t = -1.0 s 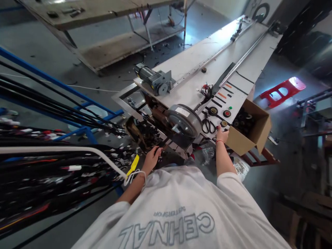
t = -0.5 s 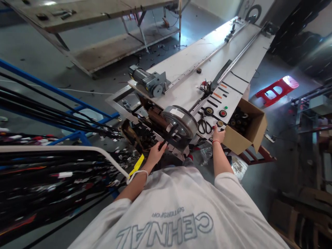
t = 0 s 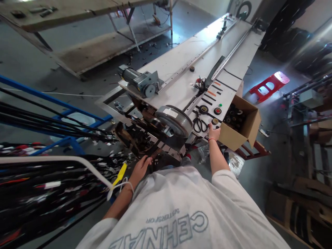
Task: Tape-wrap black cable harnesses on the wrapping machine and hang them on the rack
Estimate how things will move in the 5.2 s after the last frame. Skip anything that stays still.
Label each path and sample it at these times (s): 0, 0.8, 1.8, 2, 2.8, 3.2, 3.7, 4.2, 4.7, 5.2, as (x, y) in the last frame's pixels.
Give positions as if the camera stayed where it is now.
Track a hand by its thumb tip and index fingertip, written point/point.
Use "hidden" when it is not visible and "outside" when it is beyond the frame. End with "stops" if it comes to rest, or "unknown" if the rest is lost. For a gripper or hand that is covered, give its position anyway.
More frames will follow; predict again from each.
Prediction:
black scissors: (199, 122) (199, 122) hidden hidden (203, 131) (184, 153) (168, 133) (200, 130) (198, 128) (198, 128)
black cable harness: (157, 151) (159, 148) (162, 136) (161, 131) (158, 124) (154, 124) (156, 124) (165, 129) (172, 132) (165, 138)
left hand: (150, 158)/(150, 163) (156, 152)/(156, 154) (161, 132)/(165, 135) (159, 127)/(163, 131) (161, 124)/(157, 124) (161, 124)/(157, 125) (160, 126)/(157, 122) (163, 129)/(168, 130) (177, 133)/(173, 138) (173, 145)/(167, 153)

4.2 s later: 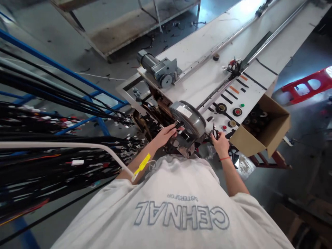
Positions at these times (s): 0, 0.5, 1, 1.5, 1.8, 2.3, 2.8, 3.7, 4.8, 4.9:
black cable harness: (177, 127) (184, 130) (177, 137) (179, 135) (181, 134) (177, 128) (176, 130) (175, 132) (176, 136) (176, 137)
left hand: (175, 128)/(181, 127) (189, 132)/(185, 136) (184, 147)/(176, 152) unknown
right hand: (212, 135)/(216, 135) (237, 108)/(243, 106) (238, 109)/(243, 106) (236, 110)/(242, 106) (236, 107)/(241, 103) (176, 132)/(177, 130) (180, 132)/(177, 125) (180, 134)/(178, 126) (214, 132)/(213, 127) (234, 133)/(236, 129)

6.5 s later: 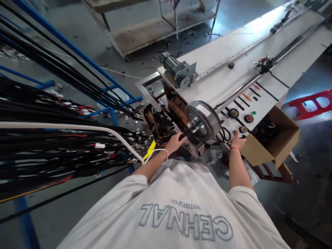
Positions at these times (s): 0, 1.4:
left hand: (186, 137)/(184, 137) (178, 143)/(177, 136)

